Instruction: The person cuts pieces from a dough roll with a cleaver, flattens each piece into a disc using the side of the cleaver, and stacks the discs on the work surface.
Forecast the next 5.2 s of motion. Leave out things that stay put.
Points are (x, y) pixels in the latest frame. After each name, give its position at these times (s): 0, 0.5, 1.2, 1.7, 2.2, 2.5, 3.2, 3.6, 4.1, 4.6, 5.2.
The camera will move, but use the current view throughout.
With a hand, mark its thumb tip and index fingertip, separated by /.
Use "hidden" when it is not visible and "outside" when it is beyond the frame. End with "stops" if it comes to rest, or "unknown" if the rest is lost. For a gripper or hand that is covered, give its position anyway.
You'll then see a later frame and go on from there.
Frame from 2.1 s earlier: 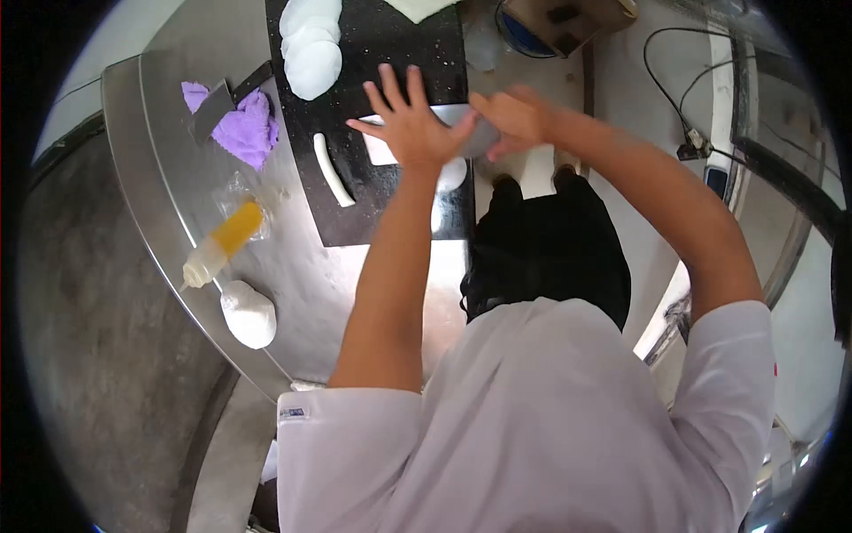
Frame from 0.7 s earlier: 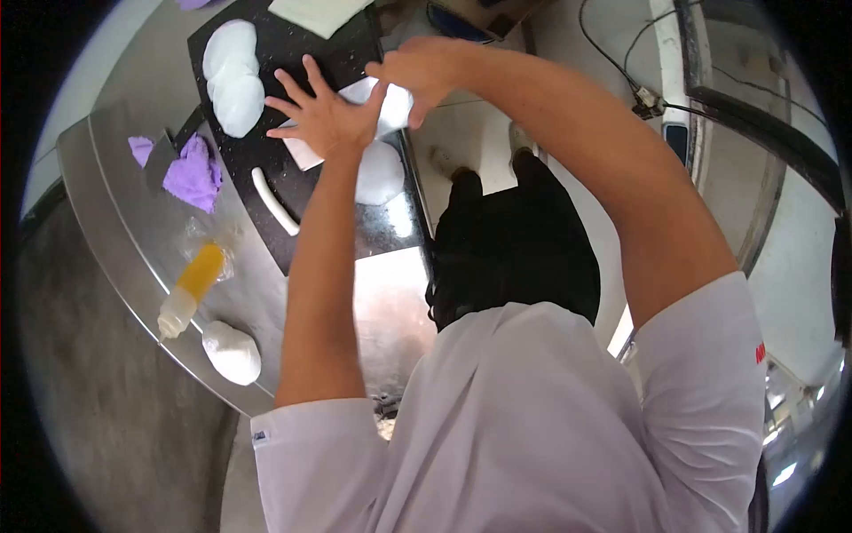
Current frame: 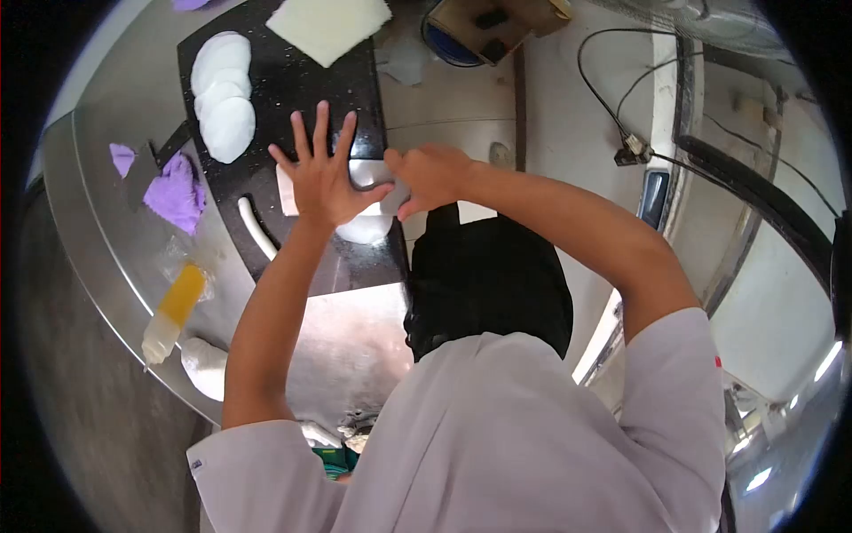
steel cleaver with green handle: (362, 184) (354, 164) (354, 106) (469, 252) (376, 183) (414, 246) (373, 134) (315, 163) (273, 242) (321, 225) (455, 155)
thin white dough disc: (363, 219) (363, 219) (363, 219) (359, 224) (360, 228) (351, 231) (233, 146) stops
small white dough piece: hidden hidden hidden hidden hidden hidden hidden hidden (278, 261) (305, 276) (362, 223)
left hand: (390, 182)/(353, 108) (386, 161)/(361, 88) (345, 163)/(349, 118) (349, 196)/(360, 188) (355, 198)/(368, 185) (324, 226)/(330, 216) (221, 164)/(202, 163) (278, 272)/(263, 258) (279, 268)/(268, 265) (302, 274)/(292, 278) (354, 224)/(333, 190)
right hand: (405, 215)/(400, 165) (394, 208)/(398, 151) (366, 118)/(373, 96) (496, 288)/(505, 261) (405, 205)/(406, 178) (451, 271)/(453, 241) (423, 136)/(424, 106) (368, 142)/(356, 124) (304, 203)/(294, 198) (369, 239)/(358, 211) (475, 204)/(485, 190)

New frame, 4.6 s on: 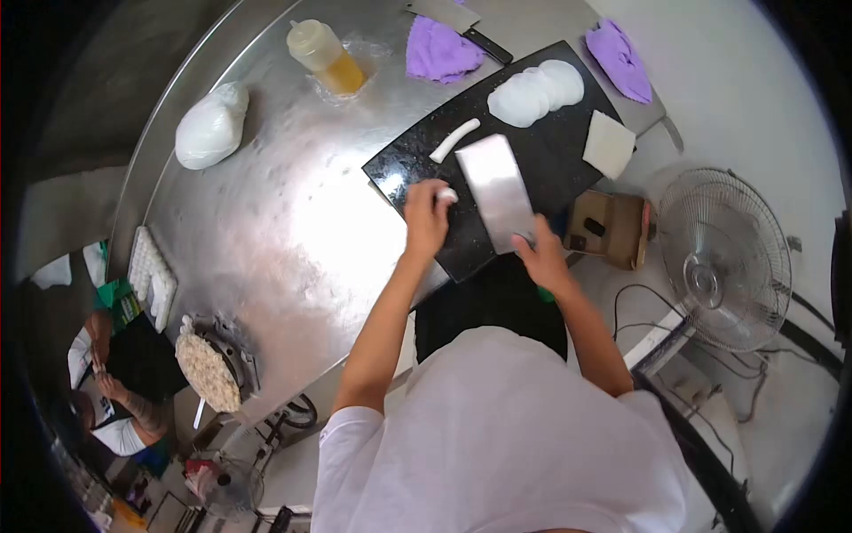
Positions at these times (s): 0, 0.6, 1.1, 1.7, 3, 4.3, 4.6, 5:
steel cleaver with green handle: (499, 195) (576, 258) (658, 168) (612, 160) (573, 285) (592, 289) (584, 285) (580, 289)
small white dough piece: (446, 196) (497, 224) hidden hidden (502, 226) stops
left hand: (446, 193)/(444, 184) (496, 219)/(514, 193) (537, 229)/(551, 192) (542, 246)/(546, 215) (519, 239)/(528, 191) (521, 237)/(527, 191) (513, 235)/(526, 195) (514, 241)/(531, 201)
right hand: (513, 235)/(523, 218) (560, 287)/(564, 288) (647, 182)/(645, 171) (612, 179)/(616, 183) (558, 305)/(560, 315) (578, 307)/(578, 312) (569, 305)/(573, 311) (562, 309)/(567, 312)

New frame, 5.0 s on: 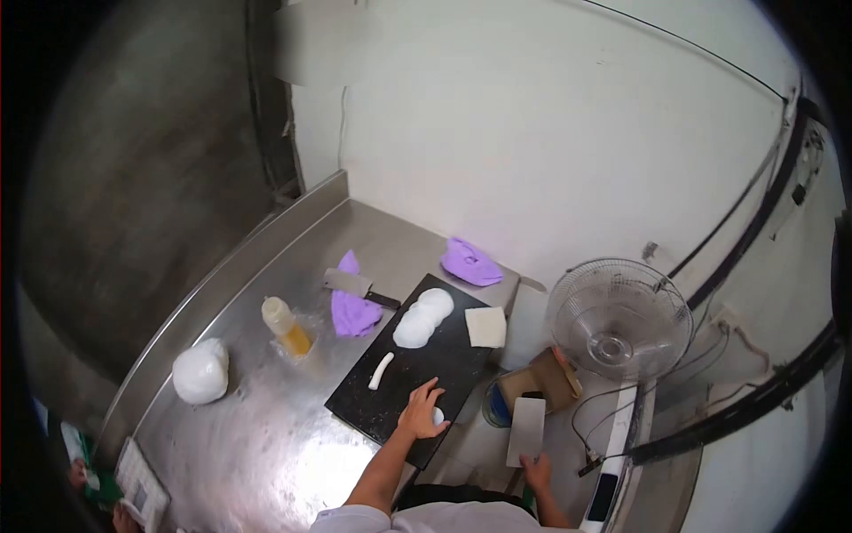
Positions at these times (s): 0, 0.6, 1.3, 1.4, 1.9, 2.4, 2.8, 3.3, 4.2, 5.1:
steel cleaver with green handle: (527, 432) (530, 470) (521, 483) (517, 481) (498, 464) (447, 429) (442, 414) (436, 415) (443, 389) (448, 403)
left hand: (447, 418)/(444, 386) (444, 424)/(447, 391) (442, 424)/(454, 402) (441, 422)/(449, 404) (432, 412)/(425, 386) (455, 399)/(434, 371) (449, 403)/(436, 366) (454, 413)/(450, 371) (462, 394)/(472, 354) (468, 408)/(477, 370)
right hand: (522, 454)/(530, 454) (522, 487)/(526, 490) (518, 491)/(521, 498) (510, 494)/(518, 498) (497, 481)/(502, 481) (456, 443)/(460, 427) (455, 440)/(467, 417) (449, 440)/(461, 419) (446, 417)/(461, 400) (454, 431)/(471, 412)

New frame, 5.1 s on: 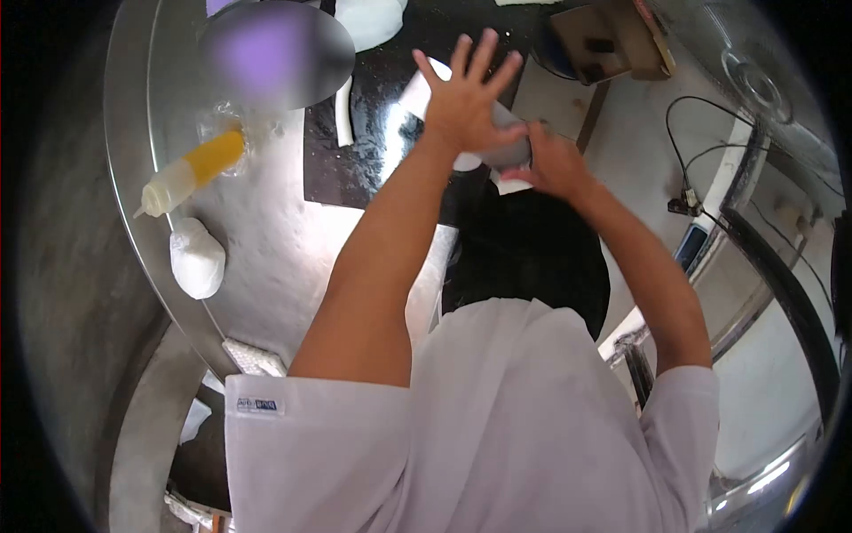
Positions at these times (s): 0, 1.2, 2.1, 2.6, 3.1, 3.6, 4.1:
steel cleaver with green handle: (482, 123) (482, 115) (488, 101) (490, 119) (502, 112) (487, 111) (484, 95)
left hand: (520, 128)/(526, 59) (521, 106)/(494, 33) (525, 93)/(494, 15) (530, 115)/(511, 43) (542, 103)/(522, 33) (517, 116)/(520, 45) (510, 102)/(526, 32)
right hand: (503, 171)/(526, 129) (520, 161)/(526, 108) (533, 138)/(526, 80) (532, 156)/(526, 105) (545, 142)/(536, 91) (518, 159)/(527, 113) (510, 143)/(526, 99)

